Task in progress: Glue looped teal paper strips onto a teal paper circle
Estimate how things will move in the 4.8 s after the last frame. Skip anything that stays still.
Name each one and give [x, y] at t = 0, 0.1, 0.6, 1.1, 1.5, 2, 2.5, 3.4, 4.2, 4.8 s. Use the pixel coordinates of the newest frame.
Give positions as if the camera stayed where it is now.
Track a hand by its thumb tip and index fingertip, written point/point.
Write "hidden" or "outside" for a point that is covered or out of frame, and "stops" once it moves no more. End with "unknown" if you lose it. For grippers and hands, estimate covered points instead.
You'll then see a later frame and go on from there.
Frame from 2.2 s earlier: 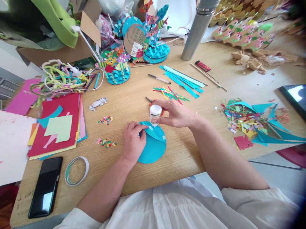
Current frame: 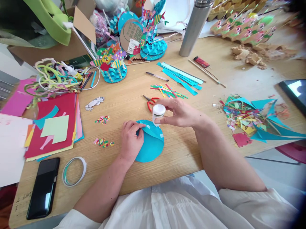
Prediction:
white glue bottle: [158, 114] [159, 119] [157, 114] [159, 116] [163, 117] [163, 124] [159, 117] [157, 112] [161, 99] [172, 91]
teal paper circle: [147, 141] [147, 141] [147, 142] [147, 141] [147, 141] [146, 141] [143, 139] stops
left hand: [140, 128]/[146, 127] [140, 128]/[146, 127] [140, 128]/[146, 127] [140, 128]/[145, 127] [140, 128]/[146, 127] [140, 128]/[145, 126] [142, 128]/[145, 125] [138, 129]/[144, 127] [146, 127]/[144, 120] [147, 120]/[146, 102]
right hand: [156, 127]/[159, 120] [155, 127]/[158, 120] [152, 122]/[158, 115] [154, 124]/[159, 118] [159, 127]/[161, 120] [163, 136]/[160, 128] [157, 127]/[157, 120] [152, 120]/[155, 114] [156, 103]/[159, 95] [171, 90]/[167, 84]

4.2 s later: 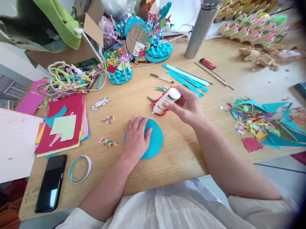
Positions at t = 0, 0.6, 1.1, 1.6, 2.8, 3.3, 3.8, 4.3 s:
white glue bottle: [166, 101] [177, 92] [183, 89] [188, 86] [185, 87] [187, 86] [169, 100] [160, 106]
left hand: [150, 128]/[149, 121] [151, 121]/[151, 103] [150, 116]/[148, 102] [149, 116]/[148, 102] [149, 127]/[159, 114] [149, 127]/[159, 120] [149, 123]/[153, 123] [148, 124]/[152, 124]
right hand: [161, 104]/[164, 97] [176, 92]/[173, 86] [186, 86]/[182, 83] [192, 82]/[187, 83] [189, 81]/[188, 86] [189, 82]/[185, 86] [162, 103]/[167, 101] [151, 111]/[159, 108]

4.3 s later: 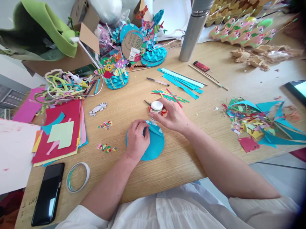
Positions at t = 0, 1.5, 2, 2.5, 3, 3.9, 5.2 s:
teal paper circle: [145, 141] [145, 140] [145, 140] [145, 140] [144, 140] [140, 137] [139, 138]

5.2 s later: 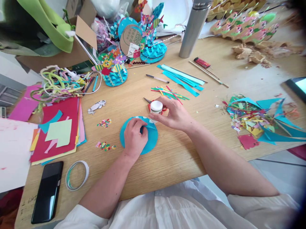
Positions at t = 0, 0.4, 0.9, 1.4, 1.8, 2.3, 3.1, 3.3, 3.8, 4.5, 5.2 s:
white glue bottle: [155, 110] [156, 113] [154, 111] [152, 110] [156, 105] [179, 90] [193, 83] [190, 85] [181, 90] [158, 82] [134, 71]
teal paper circle: [139, 135] [139, 136] [139, 135] [139, 136] [138, 136] [139, 138] [139, 138] [139, 138] [139, 138] [138, 144] [135, 143]
left hand: [142, 126]/[147, 126] [142, 127]/[146, 127] [141, 127]/[146, 127] [141, 127]/[146, 127] [140, 127]/[144, 122] [154, 129]/[151, 116] [153, 114]/[147, 99] [154, 117]/[150, 103] [153, 120]/[149, 106] [154, 133]/[151, 116] [148, 140]/[148, 130]
right hand: [149, 115]/[154, 111] [148, 118]/[154, 114] [147, 116]/[154, 113] [143, 117]/[152, 113] [148, 109]/[155, 107] [180, 83]/[182, 87] [206, 68]/[199, 78] [203, 70]/[196, 78] [191, 77]/[186, 83] [160, 81]/[166, 79] [134, 74]/[137, 73]

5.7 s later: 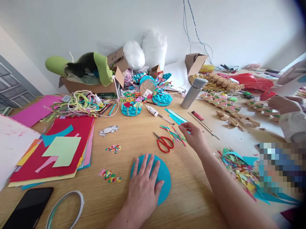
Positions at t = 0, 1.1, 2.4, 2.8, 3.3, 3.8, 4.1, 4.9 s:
teal paper circle: [151, 179] [151, 179] [151, 179] [151, 179] [153, 171] [153, 169] stops
red-handled scissors: [164, 142] [162, 143] [148, 121] stops
gray pen with black tip: [166, 120] [166, 120] [178, 133] [184, 142] [161, 155] [159, 157] [154, 163] [168, 159]
left hand: [161, 180]/[160, 162] [162, 182]/[161, 162] [151, 173]/[152, 161] [139, 165]/[144, 158] [148, 168]/[149, 168] [147, 176]/[148, 168] [144, 180]/[149, 168] [146, 183]/[149, 169]
right hand: [177, 127]/[177, 128] [163, 143]/[166, 144] [176, 127]/[175, 120] [171, 143]/[169, 142] [157, 171]/[151, 155] [155, 177]/[149, 157] [149, 187]/[148, 168] [157, 165]/[160, 164]

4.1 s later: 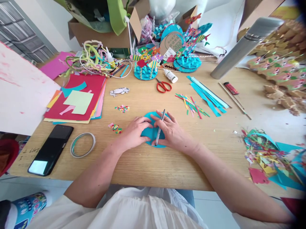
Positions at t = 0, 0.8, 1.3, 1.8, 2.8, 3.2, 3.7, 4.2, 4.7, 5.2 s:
gray pen with black tip: [160, 127] [177, 122] [157, 171] [164, 175] [219, 134] [227, 118] [164, 99] [165, 104] [173, 100] [193, 103]
left hand: [148, 138]/[154, 129] [149, 141]/[154, 130] [147, 138]/[153, 129] [147, 138]/[153, 130] [148, 133]/[153, 129] [144, 120]/[147, 119] [159, 140]/[160, 136] stops
right hand: [152, 143]/[153, 129] [164, 124]/[167, 124] [153, 172]/[151, 173] [158, 177]/[159, 176] [213, 134]/[208, 131] [211, 118]/[213, 119] [161, 102]/[156, 101] [165, 105]/[160, 106] [173, 103]/[165, 104] [187, 106]/[185, 105]

